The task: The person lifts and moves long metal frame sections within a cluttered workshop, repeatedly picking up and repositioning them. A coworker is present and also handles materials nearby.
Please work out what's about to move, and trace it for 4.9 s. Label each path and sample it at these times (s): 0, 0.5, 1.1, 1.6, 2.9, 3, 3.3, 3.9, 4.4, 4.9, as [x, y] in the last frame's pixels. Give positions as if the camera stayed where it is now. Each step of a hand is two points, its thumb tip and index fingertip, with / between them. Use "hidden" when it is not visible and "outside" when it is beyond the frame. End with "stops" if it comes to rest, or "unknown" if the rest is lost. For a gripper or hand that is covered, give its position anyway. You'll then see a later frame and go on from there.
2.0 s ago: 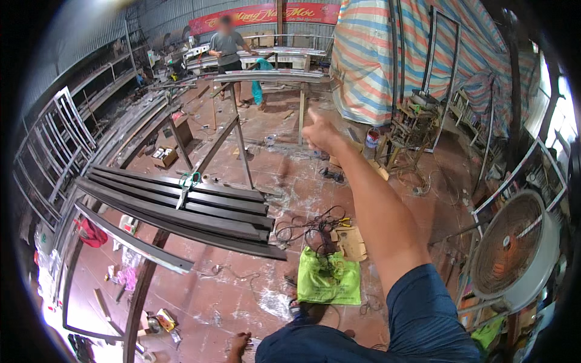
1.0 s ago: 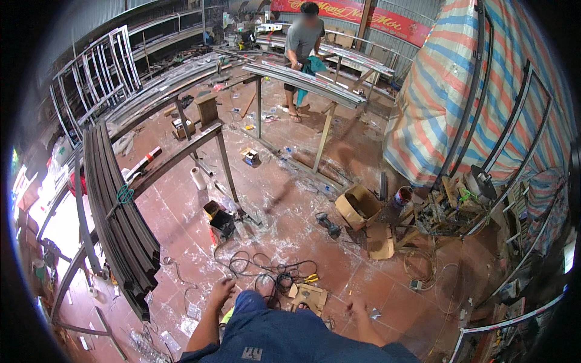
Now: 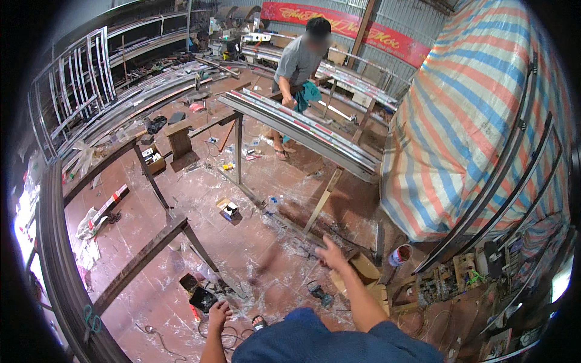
left hand: [233, 303]/[233, 302] [225, 308]/[223, 311] [233, 208]/[220, 206] [296, 123]/[285, 111] [254, 200]/[238, 198] [253, 192]/[235, 190] [276, 138]/[257, 131] [294, 153]/[281, 144] [292, 163]/[279, 155] [292, 166]/[279, 160]
right hand: [325, 252]/[334, 237] [319, 141]/[325, 134] [319, 130]/[318, 127] [310, 115]/[303, 108] [315, 130]/[318, 127] [315, 127]/[315, 124] [317, 124]/[306, 114] [295, 147]/[279, 139] [292, 155]/[277, 151] [292, 158]/[276, 155]

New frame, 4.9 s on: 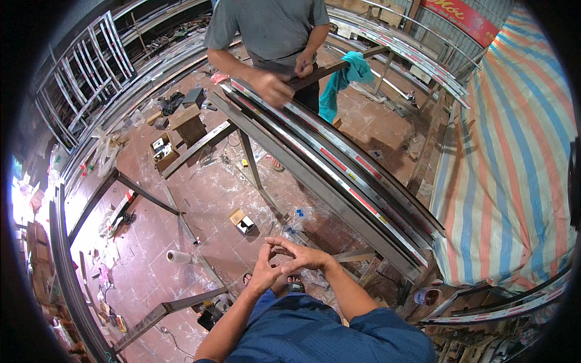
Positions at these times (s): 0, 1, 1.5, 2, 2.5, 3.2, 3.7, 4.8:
gray metal profile: [309, 180] [309, 180] [309, 180] [309, 180] [303, 188] [290, 183] stops
metal profile with red-white tape: [318, 168] [318, 168] [318, 168] [318, 168] [318, 168] [322, 173] [322, 177] [271, 177]
left hand: [290, 265]/[275, 238] [278, 235]/[254, 200] [291, 241]/[273, 209] [251, 288]/[242, 281] [231, 328]/[228, 326] [237, 318]/[233, 317] [242, 312]/[238, 310] [249, 338]/[243, 336]
right hand: [283, 273]/[267, 239] [328, 224]/[315, 175] [291, 252]/[273, 208] [287, 261]/[288, 246] [324, 222]/[328, 215] [353, 211]/[371, 196] [348, 210]/[366, 201] [256, 308]/[255, 304]

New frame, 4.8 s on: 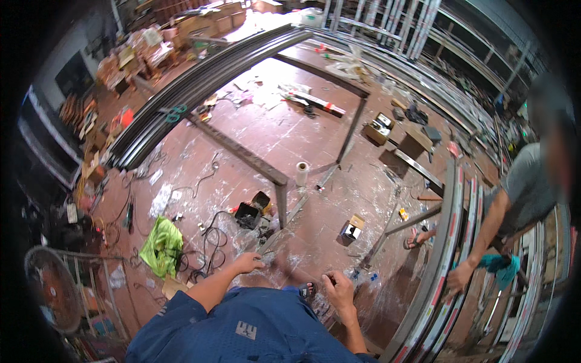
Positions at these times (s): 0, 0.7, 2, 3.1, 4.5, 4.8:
left hand: [264, 266]/[260, 259] [179, 310]/[180, 315] [151, 237]/[153, 240] [141, 209]/[143, 212] [144, 168]/[139, 149] [140, 166]/[135, 153]
right hand: [325, 277]/[327, 274] [205, 289]/[209, 283] [179, 127]/[176, 111] [220, 222]/[223, 236] [165, 146]/[161, 155] [161, 145]/[162, 150]

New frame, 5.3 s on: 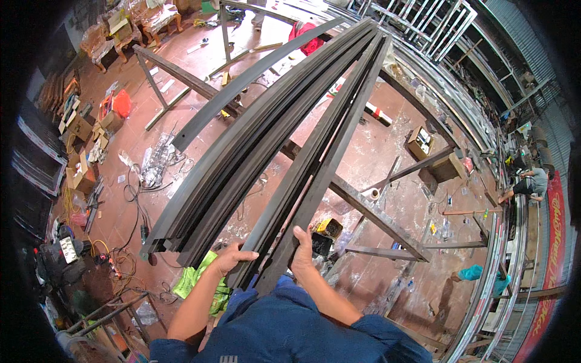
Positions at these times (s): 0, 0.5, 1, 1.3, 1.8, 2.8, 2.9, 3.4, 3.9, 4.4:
long dark metal profile with taped side: [338, 150] [348, 162] [352, 166] [342, 167] [339, 165] [340, 164] [340, 163] [351, 162] [354, 170] [389, 164]
long dark metal profile with taped side: [313, 147] [321, 159] [329, 163] [321, 163] [319, 160] [322, 159] [322, 158] [340, 157] [344, 165] [368, 169]
left hand: [257, 255]/[257, 245] [279, 265]/[258, 238] [277, 258]/[271, 241] [270, 255]/[270, 247] [267, 254]/[267, 247] [266, 254]/[266, 245] [266, 254]/[266, 245] [289, 272]/[282, 254] [282, 274]/[276, 248] [326, 258]/[309, 233]
right hand: [297, 228]/[295, 221] [313, 235]/[297, 232] [301, 242]/[301, 236] [292, 238]/[299, 230] [288, 235]/[300, 226] [288, 235]/[300, 226] [288, 235]/[298, 227] [305, 238]/[310, 230] [301, 238]/[308, 231] [350, 236]/[355, 229]

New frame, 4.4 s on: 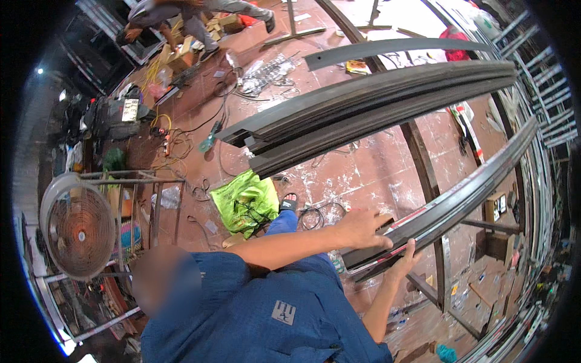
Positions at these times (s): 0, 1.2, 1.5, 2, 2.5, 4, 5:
long dark metal profile with taped side: [463, 192] [474, 189] stops
long dark metal profile: [395, 116] [418, 133] [418, 130] [423, 124] [427, 134] [425, 147] [429, 148]
left hand: [386, 246]/[384, 213] [313, 208]/[315, 185] [307, 211]/[304, 173] [285, 203]/[288, 176] [291, 207]/[290, 172] [302, 206]/[294, 179] [293, 140]/[279, 114]
right hand: [413, 240]/[417, 237] [406, 231]/[418, 233] [401, 230]/[417, 234] [402, 228]/[416, 232] [398, 228]/[410, 229] [404, 231]/[416, 230] [408, 231]/[417, 228]

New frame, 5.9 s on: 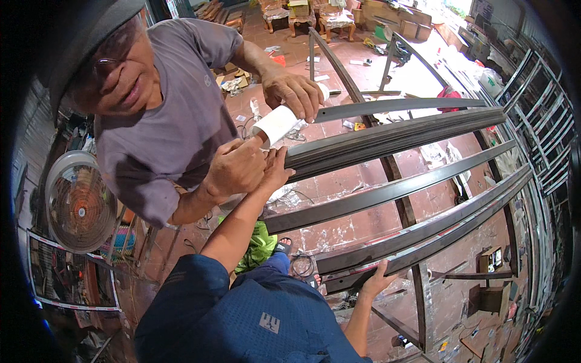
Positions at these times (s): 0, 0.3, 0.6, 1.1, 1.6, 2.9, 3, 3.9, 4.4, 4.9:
long dark metal profile with taped side: [458, 231] [455, 231] [456, 232] [453, 230] [437, 213] stops
left hand: [292, 172]/[284, 148] [290, 172]/[284, 147] [290, 173]/[283, 148] [291, 172]/[283, 148] [297, 173]/[287, 145] [294, 161]/[295, 148] [295, 161]/[295, 148] [292, 155]/[284, 135] [300, 158]/[292, 146] [290, 160]/[288, 149]
right hand: [386, 261]/[396, 262] [383, 261]/[397, 265] [383, 260]/[398, 261] [393, 256]/[417, 259] [295, 149]/[300, 136] [243, 109]/[246, 112] [235, 107]/[236, 111] [234, 110]/[232, 112] [199, 145]/[190, 126] [196, 156]/[189, 142]

